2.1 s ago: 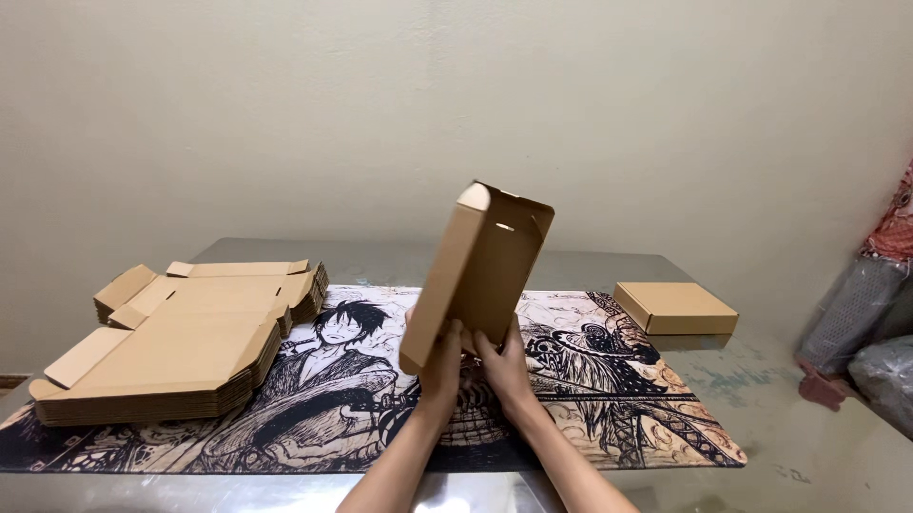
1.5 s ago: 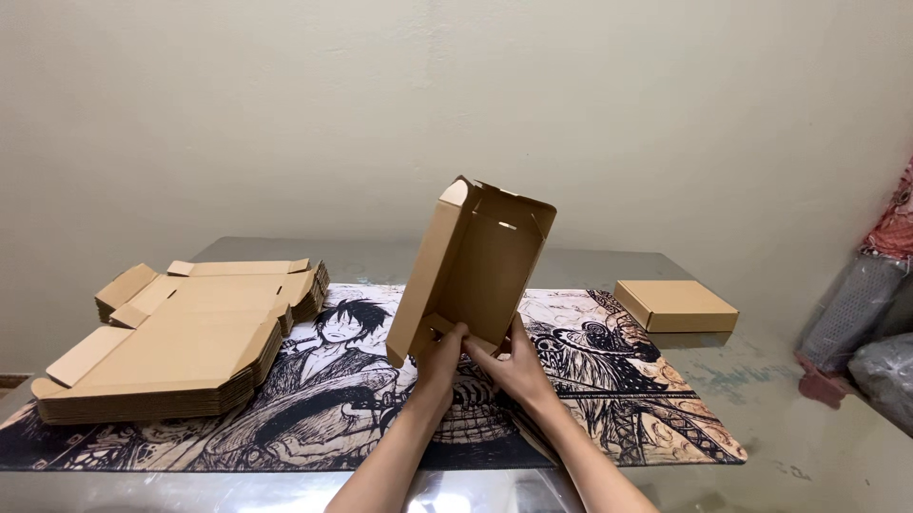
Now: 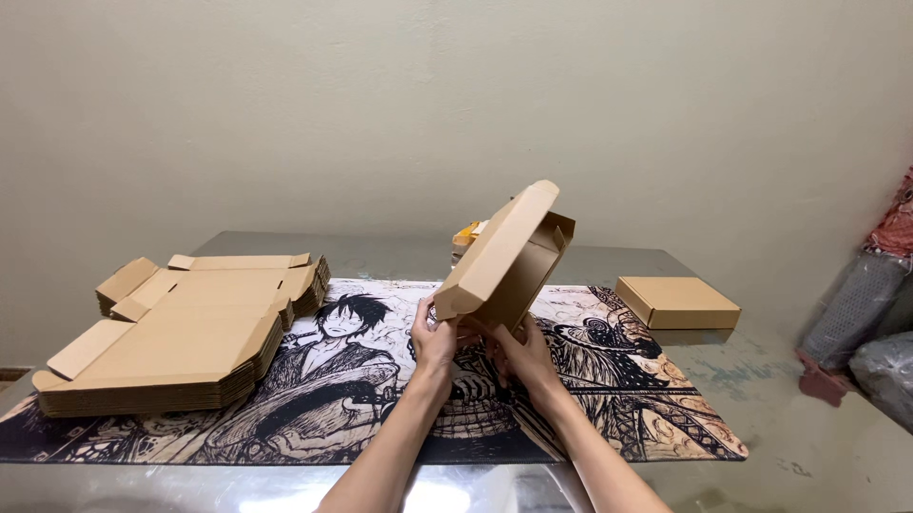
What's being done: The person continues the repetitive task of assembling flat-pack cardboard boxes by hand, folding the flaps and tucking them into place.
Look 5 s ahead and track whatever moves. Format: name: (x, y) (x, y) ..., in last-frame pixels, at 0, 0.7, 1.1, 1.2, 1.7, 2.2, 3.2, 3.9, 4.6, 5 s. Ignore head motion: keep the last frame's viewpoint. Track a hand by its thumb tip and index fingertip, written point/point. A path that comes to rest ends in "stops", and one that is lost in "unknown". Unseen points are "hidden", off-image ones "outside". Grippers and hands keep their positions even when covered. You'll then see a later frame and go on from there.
brown cardboard mailer box: (506, 266) (504, 273) (529, 299) (525, 291) (518, 284) (521, 309) (552, 277) (548, 279) (555, 280) (559, 276)
left hand: (457, 314)/(444, 297) (437, 298)/(440, 298) (463, 298)/(459, 318) (465, 297)/(461, 316) (461, 296)/(458, 316) (463, 304)/(459, 314) (502, 307)/(489, 303) (493, 323)/(502, 311) (516, 330)/(523, 321) (535, 365)/(526, 309)
right hand: (487, 322)/(495, 321) (473, 362)/(475, 328) (559, 323)/(545, 309) (579, 313)/(564, 304) (576, 318)/(559, 312) (578, 337)/(559, 335) (561, 322)/(568, 308) (559, 320)/(563, 307) (587, 305)/(571, 316) (606, 300)/(575, 299)

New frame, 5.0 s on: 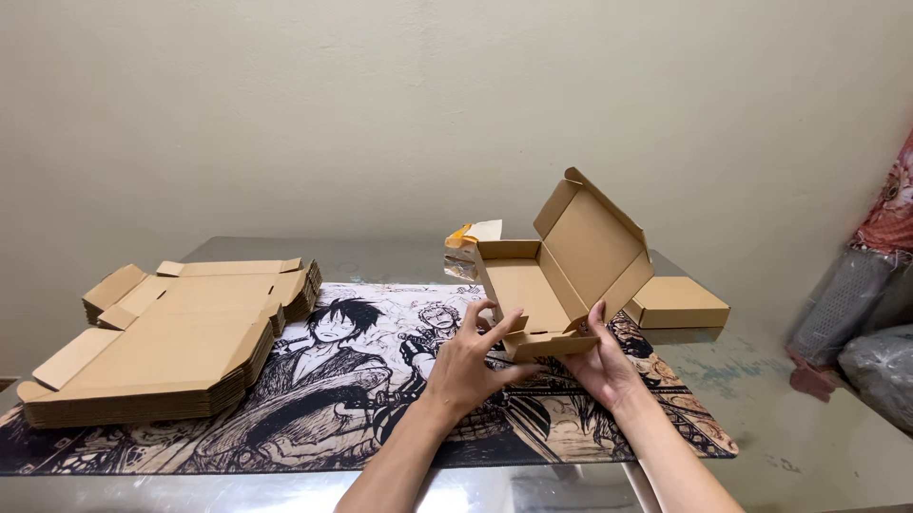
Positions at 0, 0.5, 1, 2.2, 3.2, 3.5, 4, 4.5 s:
brown cardboard mailer box: (553, 278) (546, 265) (533, 270) (574, 290) (563, 302) (561, 299) (553, 292) (525, 289)
left hand: (530, 367)/(521, 311) (518, 337)/(510, 337) (515, 332)/(505, 315) (530, 368)/(507, 335) (536, 382)/(522, 367) (536, 382)/(523, 369) (535, 374)/(528, 373) (524, 372)/(527, 359)
right hand: (600, 301)/(570, 300) (602, 299)/(566, 287) (575, 305)/(567, 290) (545, 313)/(530, 322) (514, 321)/(521, 340) (515, 323)/(533, 335) (535, 337)/(536, 335) (538, 320)/(536, 305)

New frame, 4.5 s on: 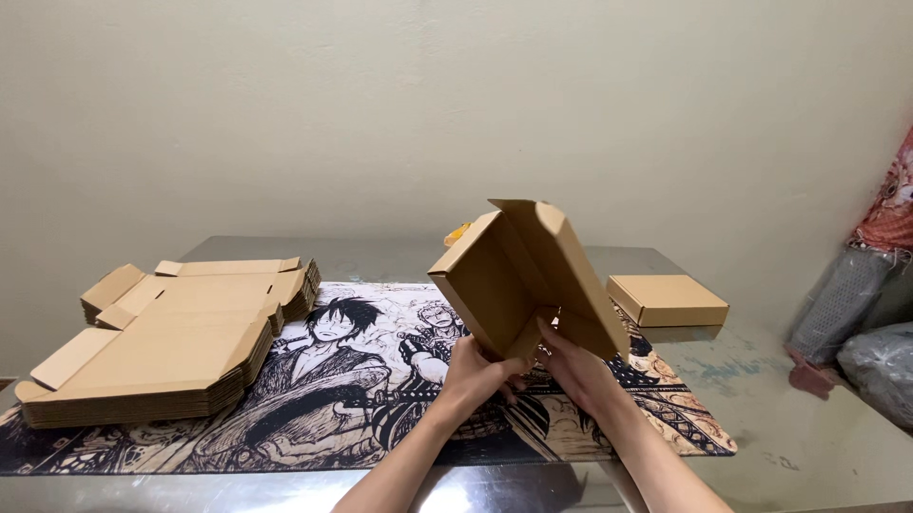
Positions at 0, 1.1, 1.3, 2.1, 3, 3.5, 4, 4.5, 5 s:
brown cardboard mailer box: (525, 285) (512, 284) (504, 283) (497, 286) (499, 328) (502, 320) (492, 293) (489, 292) (491, 301)
left hand: (523, 367)/(526, 355) (528, 358)/(523, 344) (530, 357)/(526, 343) (542, 347)/(523, 338) (436, 306)/(427, 285) (455, 348)/(434, 281) (434, 314)/(421, 297) (436, 301)/(436, 305) (441, 329)/(430, 316)
right hand: (537, 316)/(535, 301) (534, 314)/(541, 304) (543, 321)/(544, 307) (558, 313)/(555, 299) (550, 320)/(547, 316) (552, 306)/(539, 313) (556, 304)/(542, 299) (553, 311)/(535, 311) (555, 313)/(537, 316)

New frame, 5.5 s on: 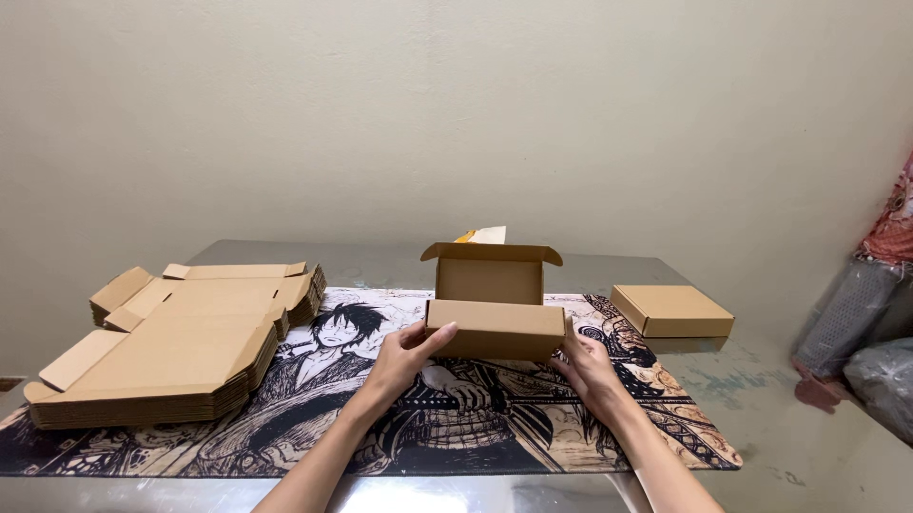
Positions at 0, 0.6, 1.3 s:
brown cardboard mailer box: (494, 309) (490, 332) (481, 335)
left hand: (457, 329)/(446, 318) (444, 326)/(432, 315) (445, 320)/(412, 289)
right hand: (560, 320)/(543, 324) (538, 339)/(543, 317) (531, 338)/(552, 290)

